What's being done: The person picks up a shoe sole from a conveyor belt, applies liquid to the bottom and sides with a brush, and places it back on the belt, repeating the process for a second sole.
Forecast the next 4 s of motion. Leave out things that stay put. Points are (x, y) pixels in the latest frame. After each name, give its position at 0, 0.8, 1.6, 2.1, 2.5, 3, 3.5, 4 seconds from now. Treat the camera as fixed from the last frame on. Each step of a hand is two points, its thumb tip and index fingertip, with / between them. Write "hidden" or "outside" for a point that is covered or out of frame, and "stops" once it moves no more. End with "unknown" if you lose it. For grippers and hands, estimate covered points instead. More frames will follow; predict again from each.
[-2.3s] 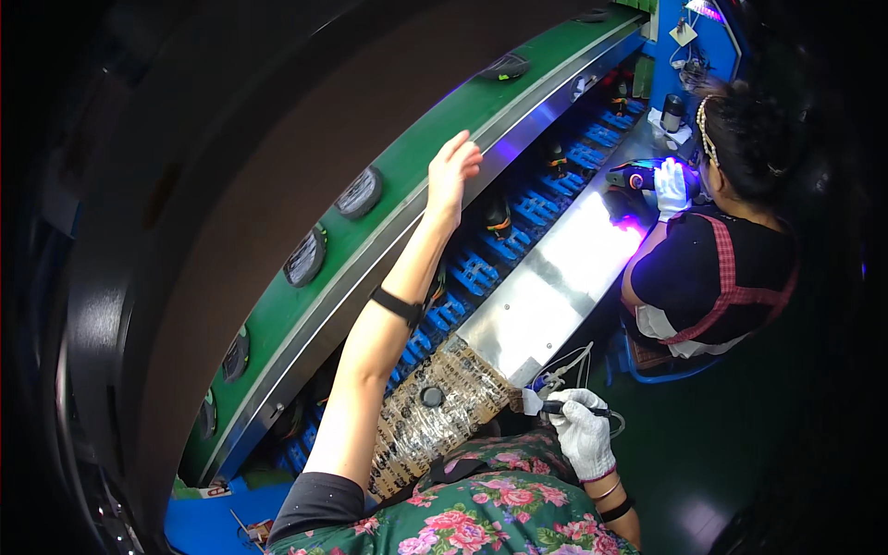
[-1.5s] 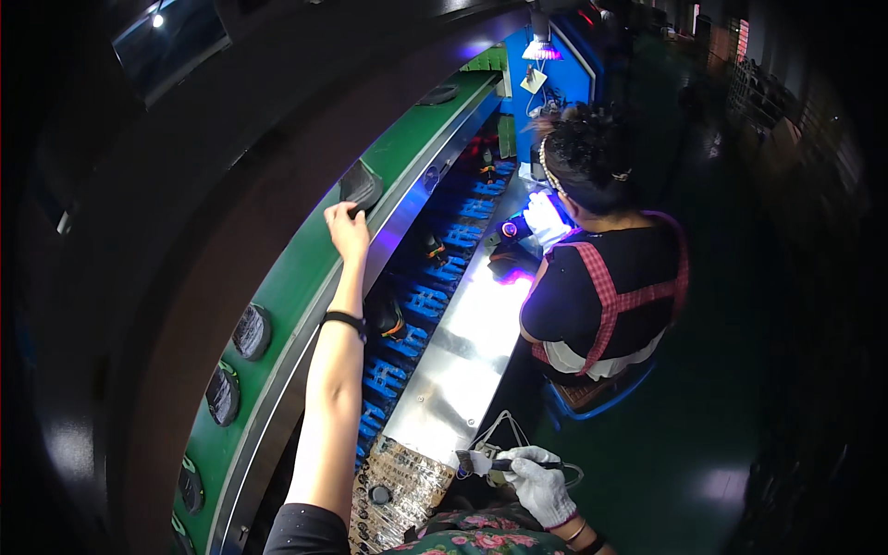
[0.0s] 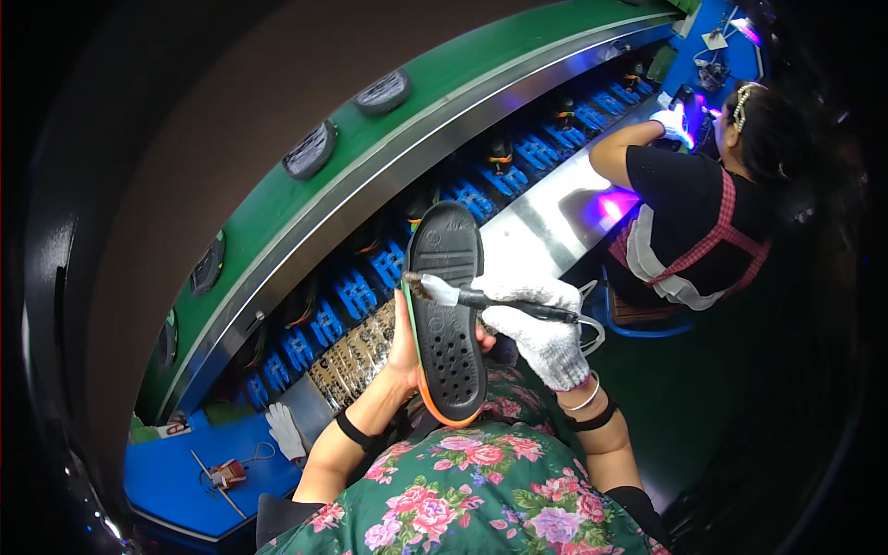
black shoe sole with orange and green trim: (447, 314) (440, 307) (451, 300) (440, 295) (430, 291) (418, 287) (406, 280) (398, 271)
black-handled glue brush with tube: (486, 301) (465, 260) (456, 282) (446, 308) (454, 293) (436, 327) (446, 315) (436, 344)
left hand: (386, 290)/(477, 312) (375, 308)/(462, 288) (389, 316)/(453, 294) unknown
right hand: (490, 318)/(486, 296) (457, 280)/(450, 262) (460, 331)/(452, 299) (460, 332)/(454, 316) (458, 335)/(450, 298) (443, 347)/(431, 328) (454, 337)/(445, 324) (445, 357)/(438, 345)

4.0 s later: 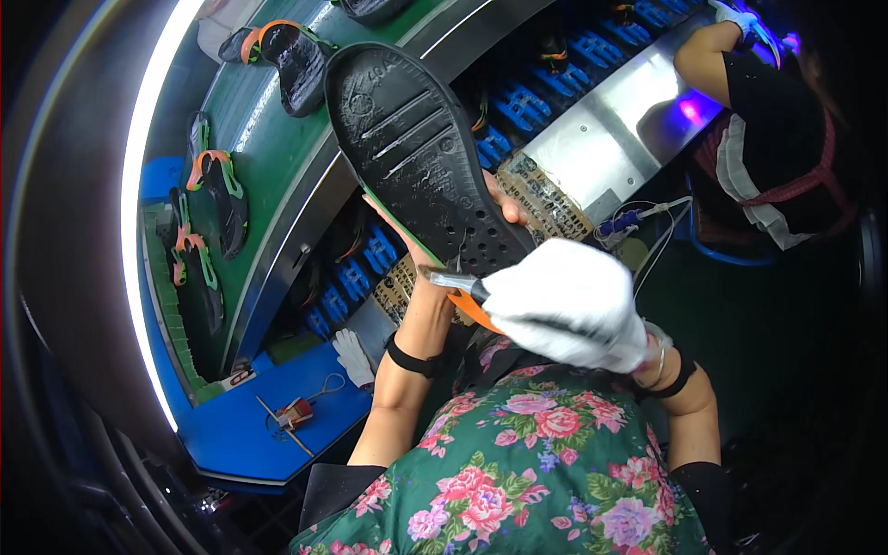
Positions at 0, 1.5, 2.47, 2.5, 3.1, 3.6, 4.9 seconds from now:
black shoe sole with orange and green trim: (427, 180) (387, 172) (389, 161) (390, 162) (400, 162) (396, 166) (391, 167)
black-handled glue brush with tube: (497, 297) (520, 293) (524, 304) (519, 310) (493, 321) (520, 316) (525, 303)
left hand: (392, 193)/(479, 183) (374, 201)/(456, 175) (382, 197)/(461, 169) (382, 197)/(462, 169) (354, 201)/(455, 165) (376, 209)/(456, 177) (395, 202)/(458, 171)
right hand: (511, 315)/(500, 301) (525, 316)/(521, 297) (527, 335)/(512, 318) (527, 337)/(510, 320) (507, 350)/(482, 338) (522, 339)/(510, 325) (525, 325)/(527, 307)

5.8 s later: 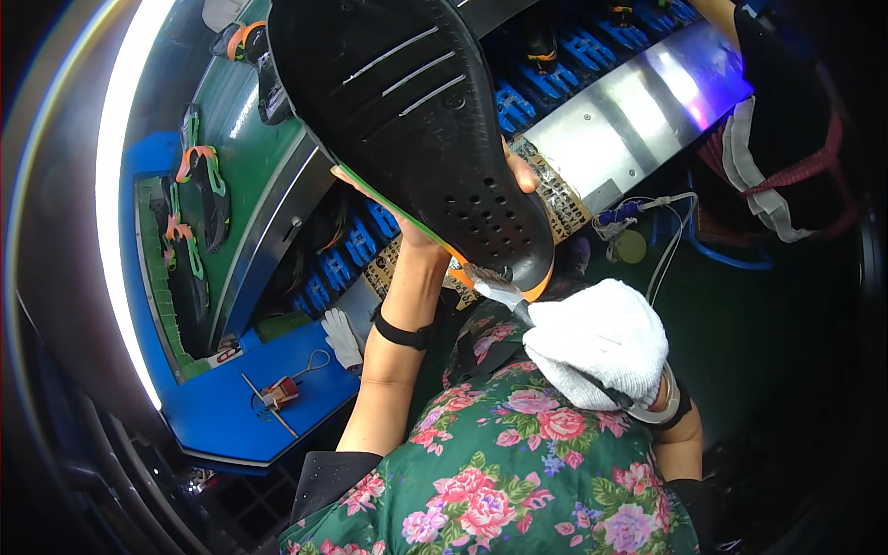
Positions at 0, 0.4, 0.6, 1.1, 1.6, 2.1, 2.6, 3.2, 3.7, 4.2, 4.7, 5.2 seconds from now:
black shoe sole with orange and green trim: (416, 136) (432, 132) (446, 127) (453, 132) (469, 144) (493, 148) (524, 188) (491, 206) (500, 187) (495, 190) (529, 173) (549, 180)
black-handled glue brush with tube: (538, 323) (553, 323) (537, 330) (568, 315) (537, 290) (518, 315) (498, 296) (468, 309) (544, 200) (575, 251) (610, 215) (565, 200)
left hand: (407, 166)/(488, 153) (408, 161)/(501, 147) (390, 151)/(504, 128) (363, 152)/(506, 119) (358, 149)/(508, 122) (372, 129)/(511, 130) (466, 134)/(519, 175) (469, 133)/(520, 178) (469, 174)/(518, 173) (429, 183)/(509, 172) (454, 182)/(553, 161) (472, 206)/(570, 187)
right hand: (539, 349)/(528, 340) (547, 342)/(546, 339) (542, 354)/(532, 348) (560, 331)/(569, 309) (535, 314)/(531, 299) (525, 330)/(520, 322) (510, 323)/(485, 314) (483, 333)/(470, 317) (541, 212)/(538, 189) (562, 267)/(563, 243) (601, 229)/(606, 220) (582, 245)/(566, 207)

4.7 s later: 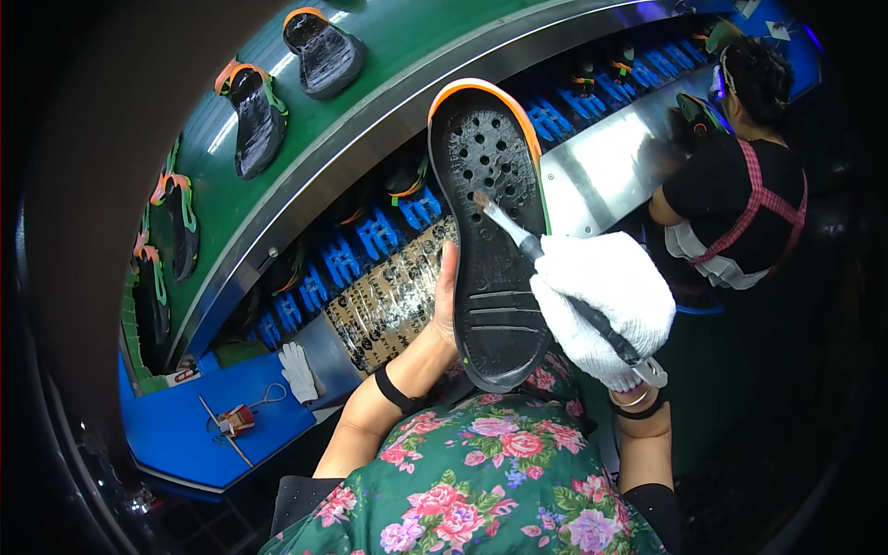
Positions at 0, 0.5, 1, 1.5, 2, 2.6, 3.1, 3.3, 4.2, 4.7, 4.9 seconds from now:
black shoe sole with orange and green trim: (493, 236) (509, 242) (493, 228) (483, 205) (452, 190) (429, 190) (434, 181) (439, 182) (456, 205) (484, 210) (491, 216)
black-handled glue brush with tube: (552, 271) (521, 261) (560, 235) (514, 282) (539, 268) (524, 319) (521, 316) (537, 317) (485, 348) (463, 360) (467, 324)
left hand: (432, 240)/(512, 226) (446, 261)/(525, 248) (439, 240)/(517, 225) (430, 218)/(523, 197) (402, 203)/(511, 168) (386, 200)/(502, 166) (385, 192)/(501, 163) (380, 200)/(487, 157) (381, 207)/(493, 184) (398, 203)/(468, 201) (413, 210)/(464, 212)
right hand: (546, 281)/(549, 274) (532, 291)/(522, 267) (553, 269)/(553, 251) (524, 307)/(519, 292) (531, 302)/(531, 287) (523, 325)/(522, 312) (518, 340)/(517, 328) (528, 333)/(530, 321) (493, 367)/(484, 352) (474, 375)/(466, 366) (479, 354)/(460, 343)

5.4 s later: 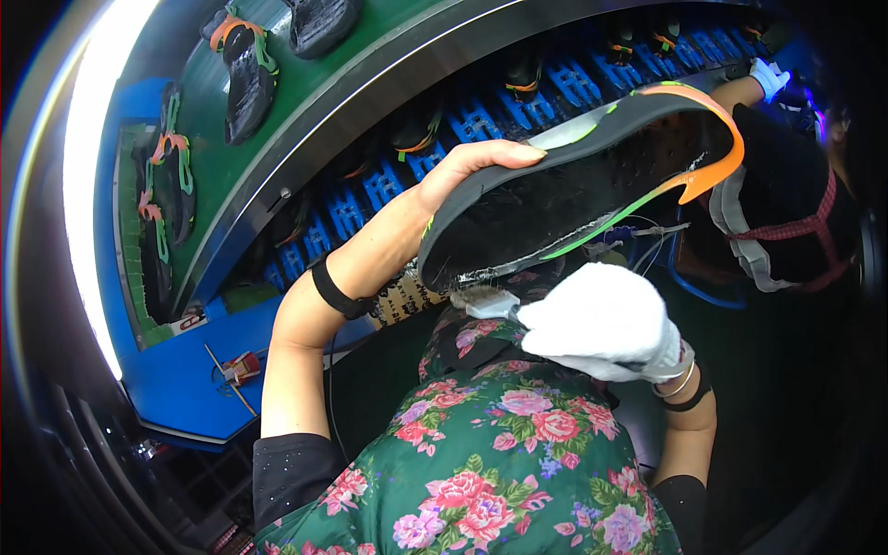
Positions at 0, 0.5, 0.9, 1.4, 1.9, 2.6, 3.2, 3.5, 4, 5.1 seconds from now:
black shoe sole with orange and green trim: (576, 187) (589, 182) (563, 127) (529, 112) (535, 192) (520, 107) (518, 96) (484, 59) outside outside
black-handled glue brush with tube: (534, 321) (534, 305) (562, 296) (598, 283) (691, 171) (544, 309) (630, 322) (735, 281) (755, 273) (827, 249)
left hand: (523, 146)/(562, 167) (519, 141)/(562, 166) (476, 105)/(549, 120) (476, 86)/(585, 110) (502, 154)/(592, 178) (438, 82)/(575, 96) (459, 35)/(616, 68) outside/(637, 3) outside unknown
right hand: (551, 342)/(531, 331) (540, 333)/(533, 318) (549, 310)/(555, 291) (589, 298)/(592, 269) (671, 225)/(661, 182) (544, 330)/(544, 307) (620, 332)/(622, 307) (734, 289)/(735, 264) (755, 276)/(756, 258) (825, 251)/(827, 238)

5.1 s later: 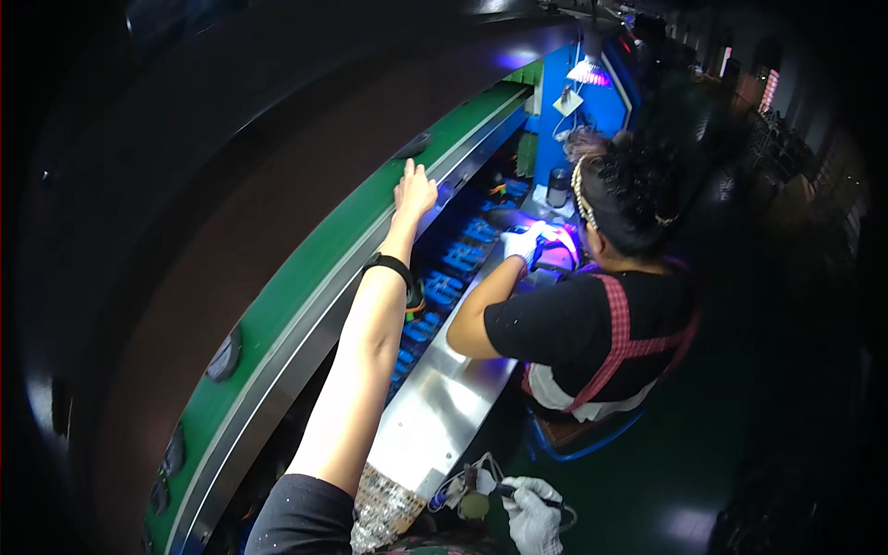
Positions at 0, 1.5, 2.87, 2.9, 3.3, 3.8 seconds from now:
black shoe sole with orange and green trim: (411, 146) (347, 206) outside outside (327, 545) (337, 541)
black-handled glue brush with tube: (511, 493) (493, 551) outside outside outside outside
left hand: (433, 182)/(418, 164) (333, 268)/(328, 258) outside outside outside outside/(282, 554)
right hand: (506, 497)/(505, 485) (501, 551)/(495, 546) outside outside outside outside

